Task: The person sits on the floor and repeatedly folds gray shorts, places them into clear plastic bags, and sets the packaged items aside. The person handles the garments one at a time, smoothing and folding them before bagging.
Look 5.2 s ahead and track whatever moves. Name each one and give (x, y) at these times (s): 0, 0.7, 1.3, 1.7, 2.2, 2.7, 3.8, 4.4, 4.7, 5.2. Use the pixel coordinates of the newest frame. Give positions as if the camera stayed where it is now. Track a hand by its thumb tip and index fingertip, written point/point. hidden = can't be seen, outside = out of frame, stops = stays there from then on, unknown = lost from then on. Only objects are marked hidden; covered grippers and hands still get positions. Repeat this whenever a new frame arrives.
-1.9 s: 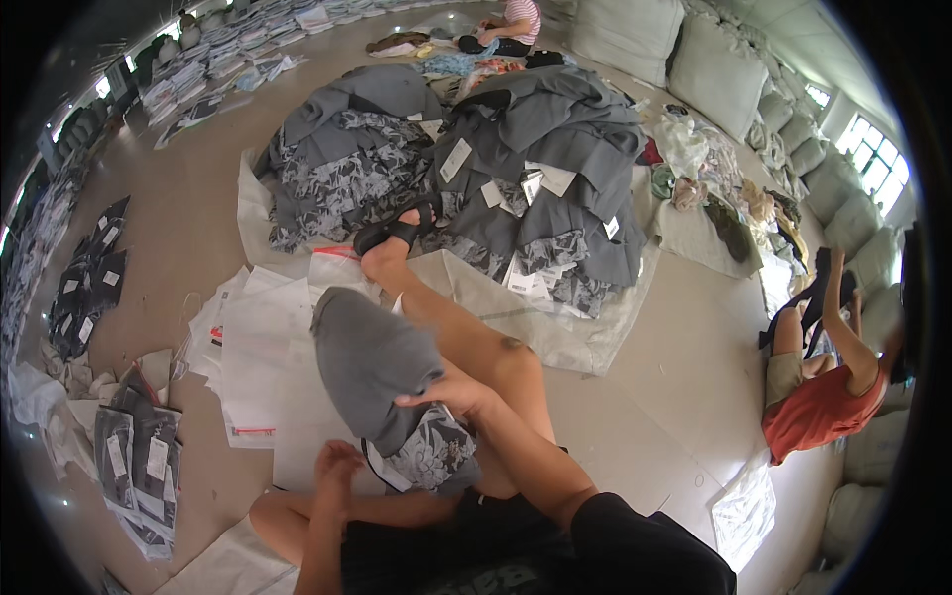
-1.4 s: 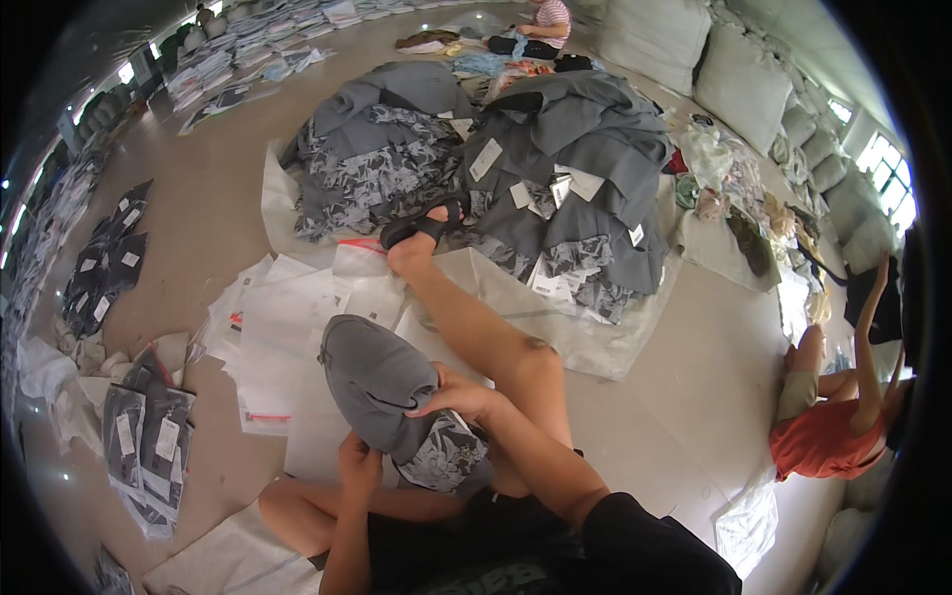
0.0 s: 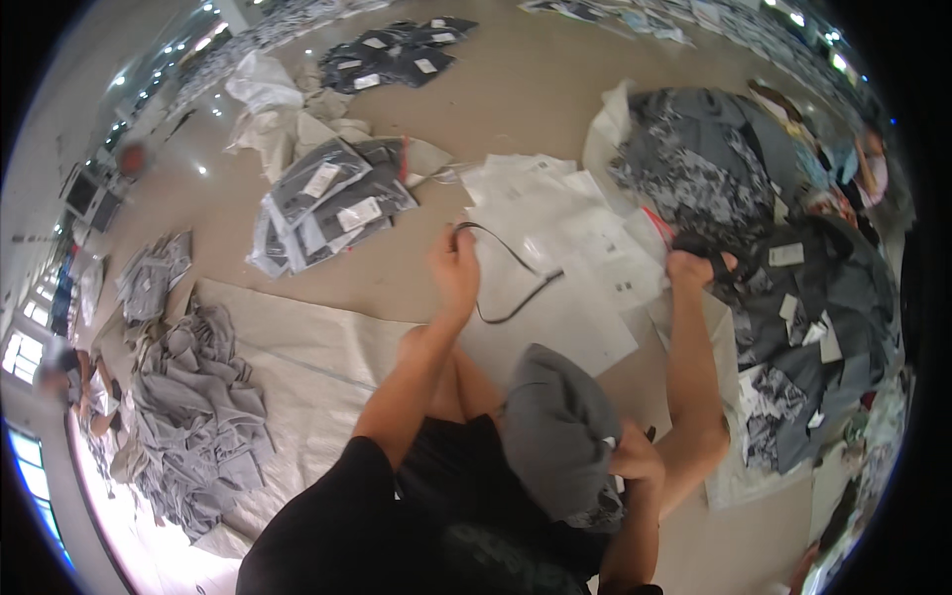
gray garment with patterned cuffs: (562, 431) (552, 408) (576, 382) (591, 366) (602, 340) (612, 323) (591, 328) (613, 334) (614, 334) (605, 332)
clear plastic bag with black zipper: (535, 300) (560, 321) (569, 321) (589, 314) (597, 316) (598, 326) (587, 327) (603, 330) stops
left hand: (474, 230)/(476, 247) (506, 351)/(506, 338) (541, 366)/(549, 354) (556, 361)/(559, 351) (547, 393)/(545, 368) (542, 418)/(546, 403) (518, 386)/(522, 380) (604, 399)/(607, 388) (613, 390)/(614, 384) (563, 392)/(561, 389)
right hand: (585, 463)/(577, 433) (562, 406)/(560, 385) (591, 379)/(598, 368) (613, 355)/(624, 367) (614, 330)/(632, 332) (598, 314)/(642, 313) (560, 415)/(574, 392) (615, 387)/(614, 389) (610, 381)/(608, 385) (629, 367)/(634, 360)

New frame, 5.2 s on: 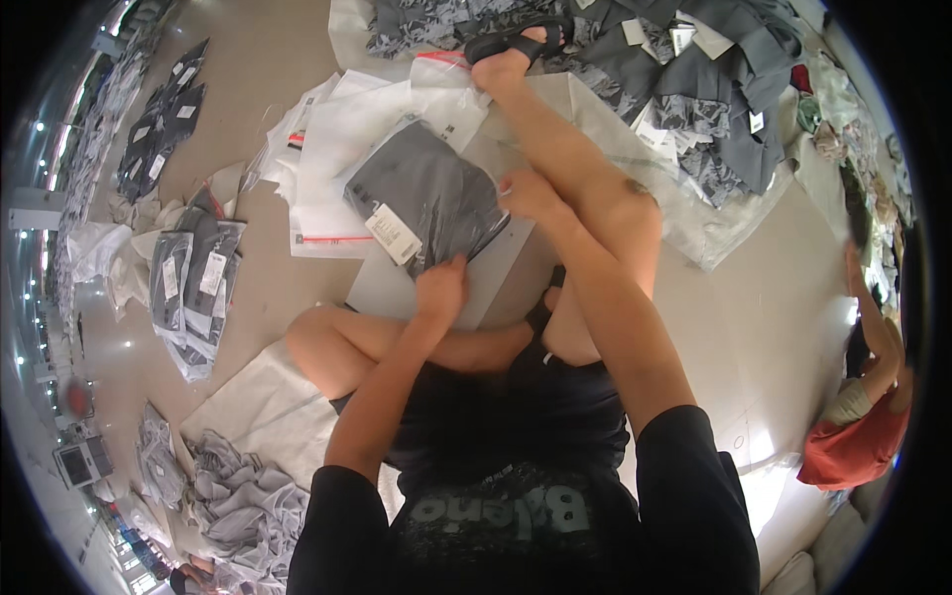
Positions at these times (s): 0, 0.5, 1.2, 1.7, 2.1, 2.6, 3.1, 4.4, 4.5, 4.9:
gray garment with patterned cuffs: (427, 198) (423, 205) (258, 224) (168, 256) stops
clear plastic bag with black zipper: (427, 198) (423, 209) (258, 224) (168, 256) stops
gray garment with patterned cuffs: hidden hidden hidden hidden outside outside (372, 176) (401, 262) (396, 262) (386, 282)
left hand: (462, 271)/(457, 270) (398, 241)/(382, 244) (222, 213)/(224, 218) (317, 244)/(322, 243) (408, 273)/(407, 271) (408, 264)/(406, 263) (356, 216)/(378, 209) (358, 249)/(372, 247) (357, 255)/(371, 250) (363, 300)/(344, 260)
right hand: (504, 201)/(504, 191) (502, 208)/(495, 198) (509, 232)/(504, 234) (507, 246)/(504, 239) (604, 36)/(606, 21) outside (454, 332)/(457, 329) (447, 400)/(417, 419) (443, 388)/(412, 401) (411, 197)/(389, 178)

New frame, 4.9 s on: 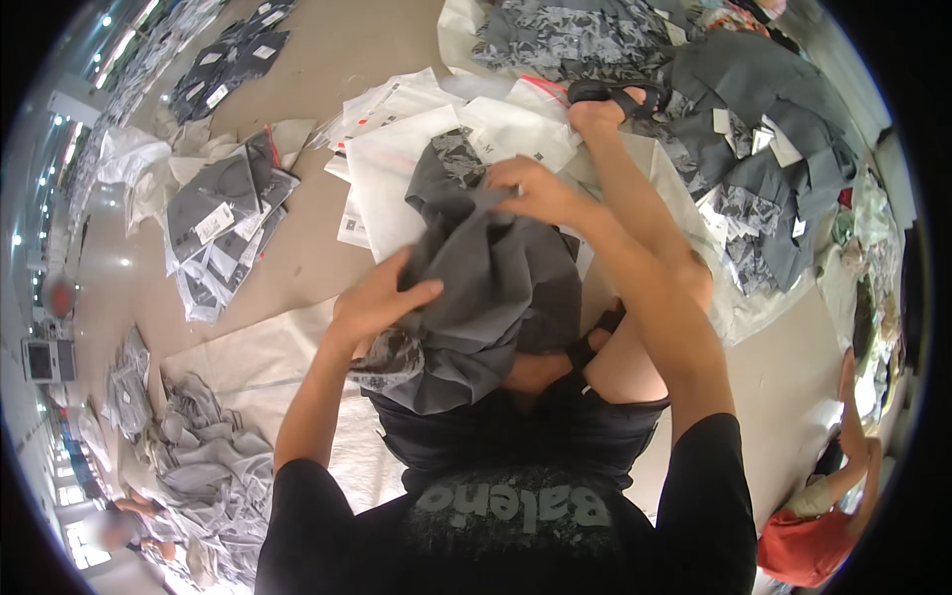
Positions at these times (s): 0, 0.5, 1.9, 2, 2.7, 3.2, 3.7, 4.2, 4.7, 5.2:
gray garment with patterned cuffs: (473, 283) (493, 257) (425, 47) (426, 42) (433, 113) (491, 179) (502, 198) (500, 189) (488, 186) (506, 258)
left hand: (439, 292)/(423, 248) (420, 256)/(411, 265) outside outside unknown
right hand: (506, 210)/(491, 185) (512, 144)/(520, 128) outside outside unknown

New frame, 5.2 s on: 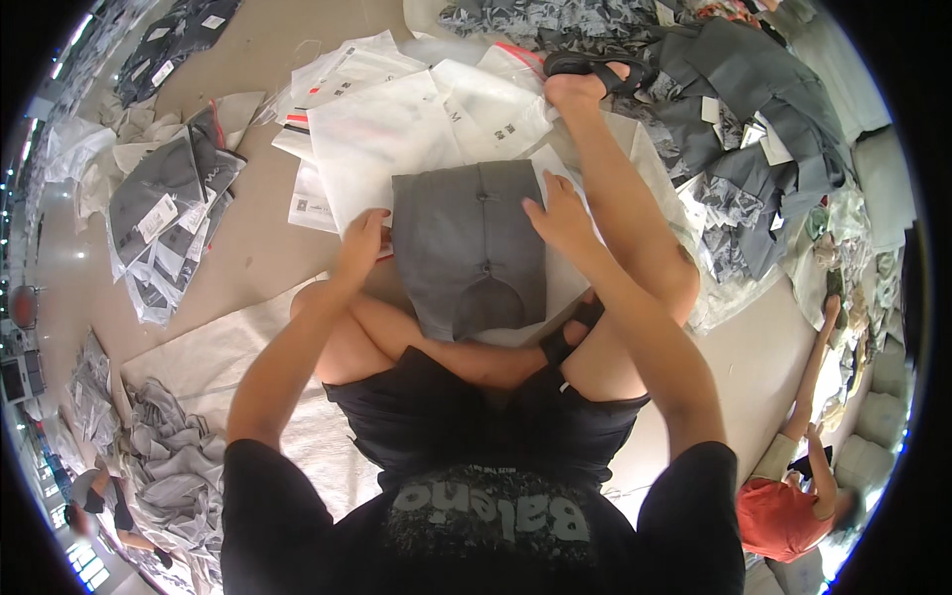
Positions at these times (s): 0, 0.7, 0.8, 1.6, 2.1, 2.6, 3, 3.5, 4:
gray garment with patterned cuffs: (470, 245) (471, 238) (479, 238) (486, 212) (488, 212) (488, 209) (489, 211) (480, 240) (482, 239)
left hand: (395, 224)/(389, 217) (438, 258)/(426, 266) (442, 244)/(439, 254) (480, 259)/(487, 258) (477, 247)/(474, 241) (491, 238)/(485, 230) (463, 241)/(457, 240) (408, 240)/(407, 231) (406, 223)/(411, 228)
right hand: (532, 206)/(534, 186) (458, 275)/(464, 229) (459, 295)/(457, 245) (519, 217)/(513, 211) (519, 220)/(513, 214) (522, 215)/(516, 212) (523, 215)/(518, 205) (447, 268)/(438, 238) (445, 236)/(433, 213)

